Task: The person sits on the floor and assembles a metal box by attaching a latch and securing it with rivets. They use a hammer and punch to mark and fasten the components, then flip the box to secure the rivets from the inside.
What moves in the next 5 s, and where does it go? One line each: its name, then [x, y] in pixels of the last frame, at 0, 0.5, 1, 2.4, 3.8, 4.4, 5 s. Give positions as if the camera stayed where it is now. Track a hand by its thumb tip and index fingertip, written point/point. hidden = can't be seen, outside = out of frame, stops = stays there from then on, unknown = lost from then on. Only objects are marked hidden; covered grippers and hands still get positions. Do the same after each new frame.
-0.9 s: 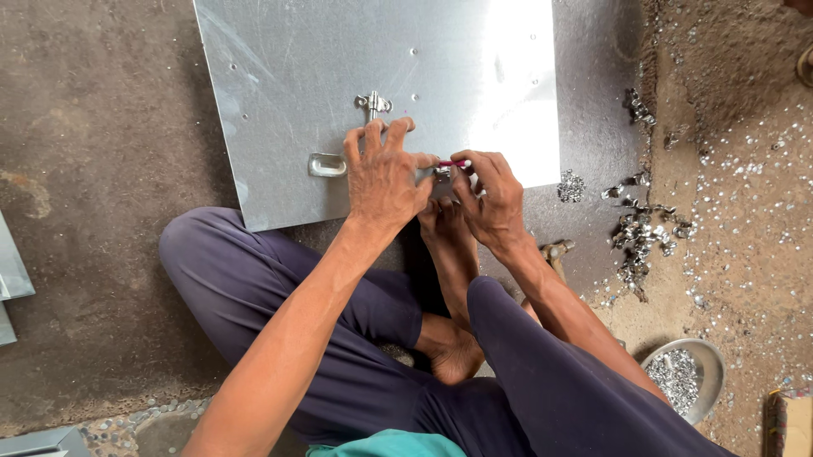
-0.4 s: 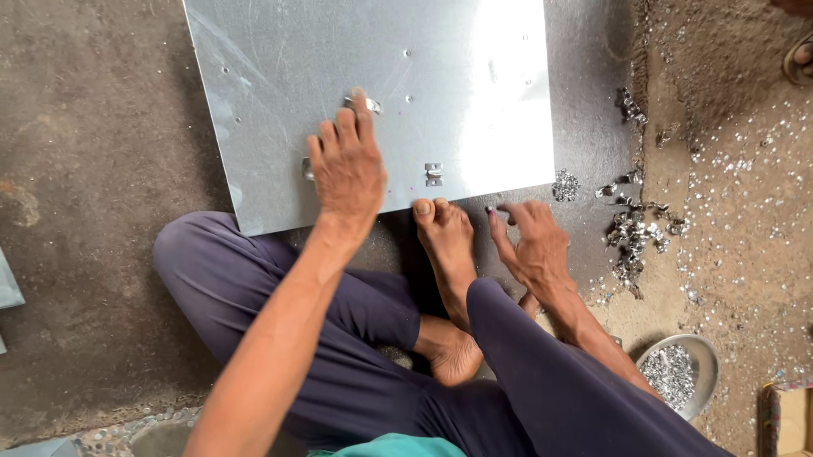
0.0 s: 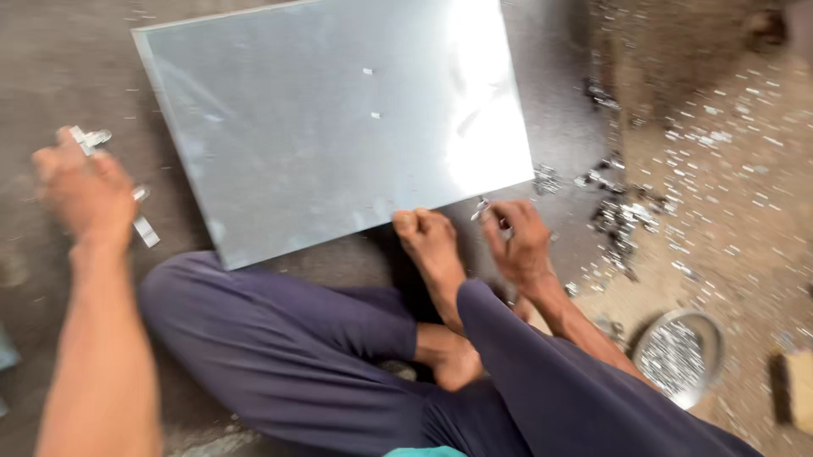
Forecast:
galvanized metal sheet panel: [340, 114] [359, 97] [370, 84] [402, 117] stops
pink marker pen: [503, 225] [511, 213] [519, 202] [519, 187] [531, 190] stops
small steel latch keeper: [480, 208] [502, 202] [524, 196] [526, 169] [531, 178] stops
wooden-handled hammer: [554, 250] [554, 250] [554, 250] [554, 250] [511, 200] [522, 208] [525, 205]
round-headed steel punch: hidden hidden hidden hidden [402, 146] [421, 141] [432, 137]
left hand: [98, 163]/[77, 143] [228, 139]/[232, 168] [234, 97]/[233, 128] [495, 204]/[489, 175] [412, 149]/[409, 144] [422, 144]/[424, 132] [434, 148]/[428, 138]
right hand: [485, 208]/[489, 201] [512, 177]/[515, 180] [520, 136]/[528, 138] [532, 185]/[535, 179] [549, 266]/[535, 249] [553, 277]/[543, 249] [541, 256]/[533, 242]

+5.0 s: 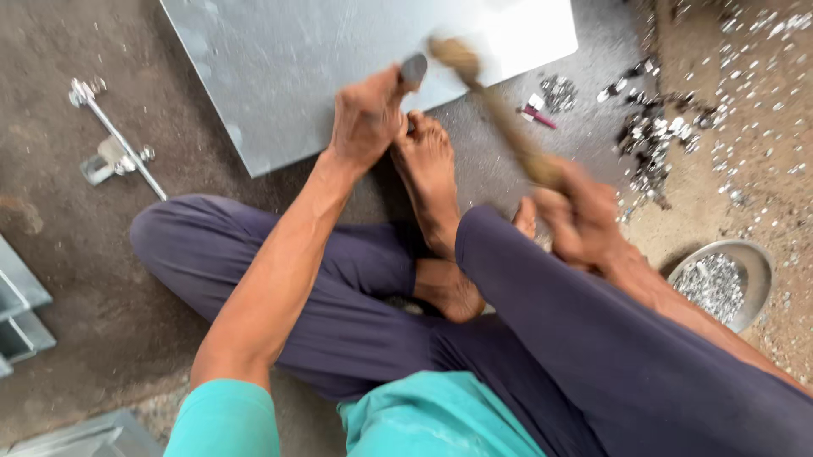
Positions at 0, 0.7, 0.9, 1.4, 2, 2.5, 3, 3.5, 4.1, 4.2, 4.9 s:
galvanized metal sheet panel: [362, 38] [362, 38] [362, 38] [362, 38] [362, 38] [345, 28] [324, 40] stops
wooden-handled hammer: [503, 122] [617, 82] [502, 84] [528, 116] [581, 98] [612, 16] [414, 83] [499, 31] [460, 43] [462, 34] [456, 51]
round-headed steel punch: [410, 75] [423, 45] [420, 48] [416, 65] [425, 50] [174, 104] outside [371, 14] outside [377, 1] [390, 11]
left hand: [414, 86]/[408, 76] [432, 61]/[427, 45] [434, 53]/[428, 37] [433, 67]/[430, 62] [435, 59]/[435, 53] [165, 106]/[156, 93] [285, 1]/outside [355, 24]/[354, 13] [348, 7]/[355, 4] [360, 10]/[363, 5] [379, 16]/[374, 14]
right hand: [532, 180]/[525, 168] [589, 175]/[574, 164] [556, 163]/[545, 155] [562, 192]/[554, 174] [560, 189]/[553, 181] [548, 64]/[583, 51] [444, 144]/[449, 117] [513, 130]/[498, 129] [475, 126]/[475, 131] [477, 127]/[476, 109] [490, 134]/[483, 133]

